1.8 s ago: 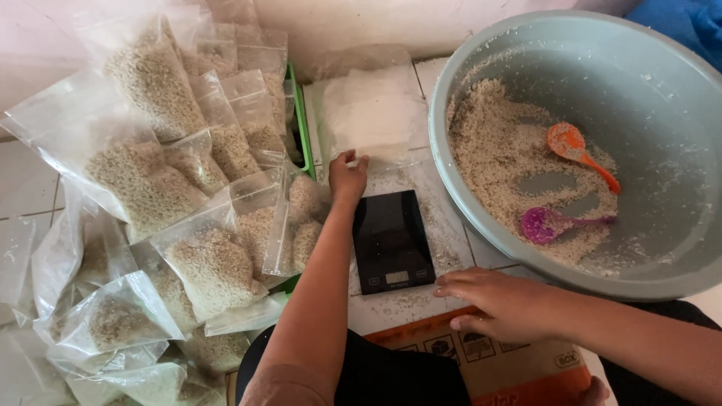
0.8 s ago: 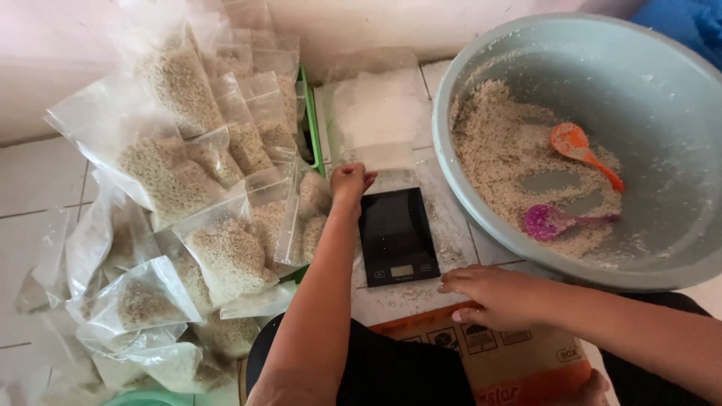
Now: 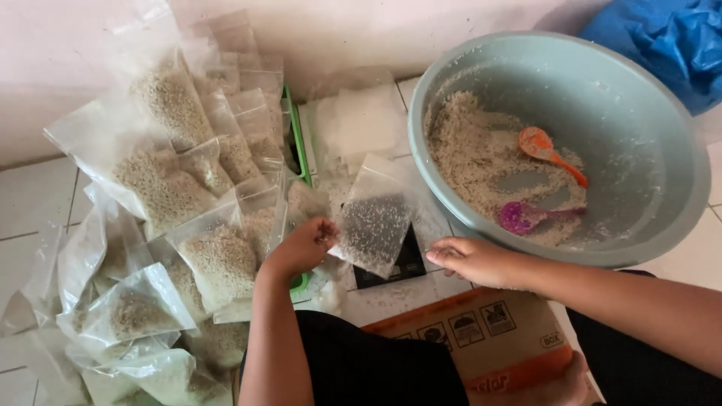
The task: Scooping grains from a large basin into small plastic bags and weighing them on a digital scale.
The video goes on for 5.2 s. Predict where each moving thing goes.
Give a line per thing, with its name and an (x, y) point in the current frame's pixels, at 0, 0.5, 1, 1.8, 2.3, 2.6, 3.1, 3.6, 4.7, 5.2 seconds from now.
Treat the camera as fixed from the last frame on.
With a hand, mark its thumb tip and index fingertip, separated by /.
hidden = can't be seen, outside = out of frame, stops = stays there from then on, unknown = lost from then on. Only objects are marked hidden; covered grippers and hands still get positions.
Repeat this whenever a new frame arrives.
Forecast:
small clear plastic zip bag: (375, 217) (388, 231) (395, 237) (400, 209) (425, 226) (432, 229) (423, 221) (412, 168) (431, 192) (441, 188)
purple plastic spoon: (531, 217) (531, 217) (531, 217) (531, 217) (531, 217) (531, 217) (531, 217) (531, 217) (512, 200) (531, 166)
left hand: (330, 241)/(335, 234) (332, 254)/(338, 249) (350, 249)/(345, 229) (439, 231)/(366, 160) (445, 262)/(422, 181) (453, 260)/(418, 175) (440, 248)/(411, 194) (442, 185)/(402, 135) (447, 223)/(416, 153) (454, 217)/(428, 158)
right hand: (436, 256)/(437, 249) (425, 231)/(427, 236) (421, 244)/(424, 252) (433, 245)/(447, 240) (440, 215)/(441, 213) (441, 216)/(442, 215) (479, 164)/(477, 170) (542, 199)/(547, 191) (520, 209)/(522, 214) (560, 182)/(556, 177)

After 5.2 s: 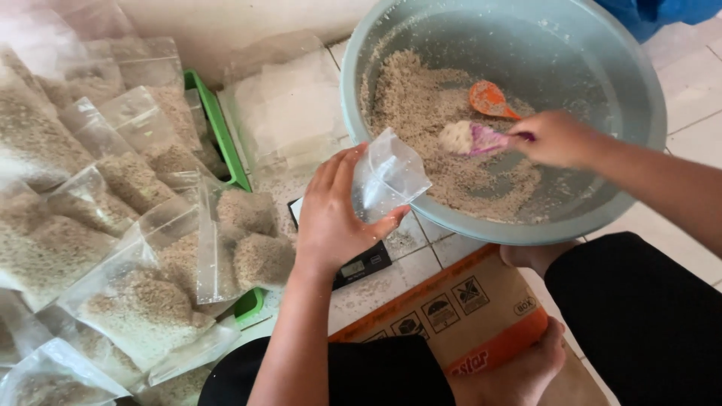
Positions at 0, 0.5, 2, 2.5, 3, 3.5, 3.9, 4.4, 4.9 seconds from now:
small clear plastic zip bag: (386, 180) (388, 178) (373, 182) (369, 178) (382, 186) (383, 187) (386, 188) (393, 191) (394, 197)
purple plastic spoon: (482, 139) (476, 110) (385, 135) (434, 95) (468, 150) (458, 171) (469, 152) (484, 110) (453, 139)
left hand: (405, 214)/(364, 149) (413, 200)/(360, 139) (401, 187)/(338, 131) (397, 186)/(335, 131) (400, 210)/(361, 140) (401, 210)/(360, 141) (404, 215)/(362, 144) (414, 214)/(364, 146) (420, 214)/(364, 145)
right hand: (514, 147)/(509, 141) (513, 112)/(506, 99) (460, 122)/(452, 128) (481, 92)/(489, 84) (491, 156)/(493, 155) (474, 167)/(472, 171) (501, 153)/(496, 156) (525, 108)/(509, 103) (497, 126)/(480, 125)

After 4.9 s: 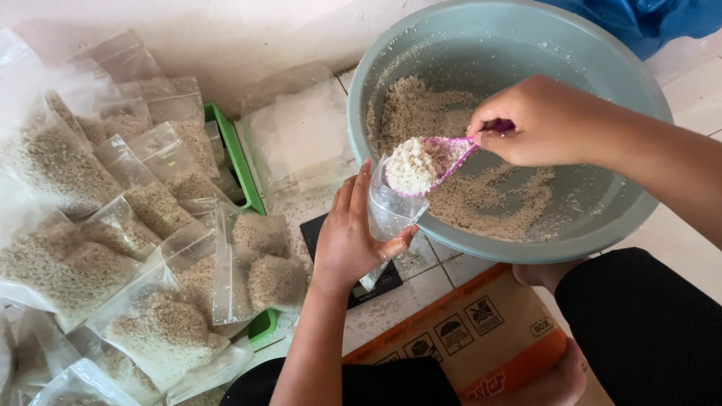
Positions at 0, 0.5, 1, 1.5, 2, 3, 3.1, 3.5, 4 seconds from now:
small clear plastic zip bag: (394, 211) (393, 209) (385, 208) (377, 198) (387, 204) (389, 189) (382, 189) (379, 205) (386, 205)
purple plastic spoon: (442, 156) (411, 177) (395, 170) (470, 107) (464, 199) (469, 205) stops
left hand: (420, 227)/(364, 162) (423, 224)/(361, 161) (413, 215)/(350, 155) (406, 206)/(340, 156) (411, 229)/(355, 160) (417, 218)/(357, 161) (408, 213)/(355, 161) (387, 236)/(363, 181) (392, 235)/(365, 182)
right hand: (490, 140)/(475, 140) (461, 154)/(450, 170) (456, 173)/(448, 158) (532, 89)/(511, 96) (476, 197)/(484, 192) (405, 150)/(408, 159) (422, 113)/(425, 135) (498, 197)/(503, 188) (493, 196)/(491, 197)

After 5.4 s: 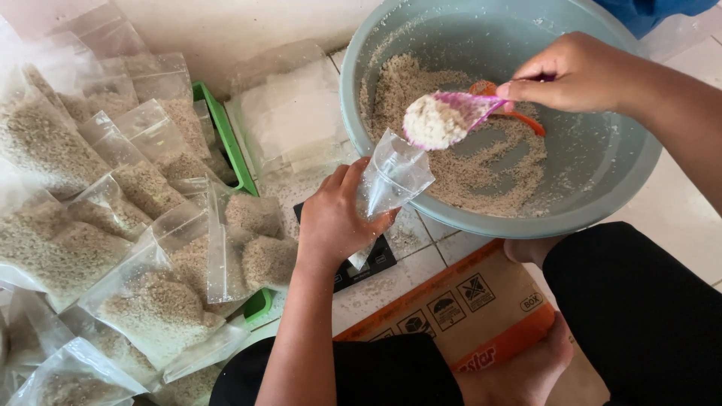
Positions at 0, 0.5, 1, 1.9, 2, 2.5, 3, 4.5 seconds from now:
small clear plastic zip bag: (389, 184) (388, 185) (381, 177) (370, 173) (372, 172) (373, 177) stops
purple plastic spoon: (466, 112) (434, 132) (388, 144) (457, 133) (446, 147) (445, 166) (483, 132) (365, 156)
left hand: (390, 206)/(363, 158) (398, 205)/(363, 155) (396, 200)/(353, 149) (389, 201)/(345, 148) (390, 199)/(346, 148) (388, 207)/(350, 152) (393, 212)/(358, 156) (392, 200)/(347, 148)
right hand: (510, 95)/(512, 106) (478, 108)/(490, 120) (455, 132)/(466, 136) (491, 119)/(500, 129) (472, 129)/(477, 143) (476, 155)/(481, 165) (516, 118)/(511, 133) (447, 124)/(462, 134)

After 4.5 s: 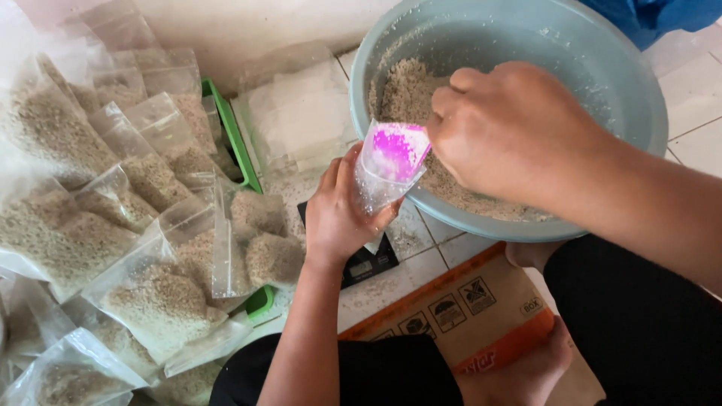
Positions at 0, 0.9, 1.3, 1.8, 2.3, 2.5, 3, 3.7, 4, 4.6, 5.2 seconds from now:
purple plastic spoon: (406, 144) (490, 94) (515, 153) (471, 175) (480, 152) (484, 116) (449, 115) (409, 134) (418, 124) (471, 125) (465, 173)
left hand: (400, 198)/(357, 145) (397, 196)/(350, 143) (405, 212)/(368, 153) (404, 209)/(368, 152) (399, 204)/(360, 147) (399, 205)/(360, 148) (401, 200)/(360, 146) (403, 194)/(354, 144) (400, 190)/(349, 143) (399, 198)/(353, 146) (401, 203)/(359, 152)
right hand: (460, 123)/(475, 133) (542, 78)/(539, 87) (543, 147)/(554, 158) (500, 169)/(495, 177) (516, 149)/(512, 159) (528, 103)/(524, 120) (498, 98)/(498, 105) (473, 123)/(482, 138) (473, 96)/(499, 123) (509, 123)/(514, 130) (487, 169)/(486, 178)

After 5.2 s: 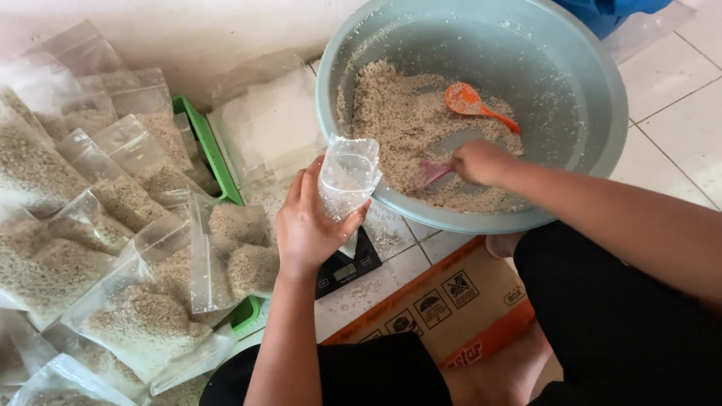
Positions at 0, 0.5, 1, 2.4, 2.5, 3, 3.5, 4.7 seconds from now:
small clear plastic zip bag: (346, 184) (354, 186) (356, 185) (339, 181) (338, 181) (325, 175) (294, 171) (313, 218)
purple plastic spoon: (437, 171) (453, 157) (439, 95) (346, 141) (343, 141) (382, 76) (402, 137) (394, 146)
left hand: (369, 205)/(324, 159) (369, 210)/(331, 158) (373, 208)/(330, 159) (365, 192)/(306, 149) (362, 190)/(301, 150) (351, 185)/(288, 149) (328, 180)/(259, 152) (340, 223)/(289, 201)
right hand: (457, 166)/(458, 175) (487, 151)/(486, 158) (486, 78)/(488, 85) (427, 127)/(421, 150) (410, 119)/(415, 143) (448, 48)/(469, 76) (431, 126)/(437, 130) (333, 220)/(339, 218)

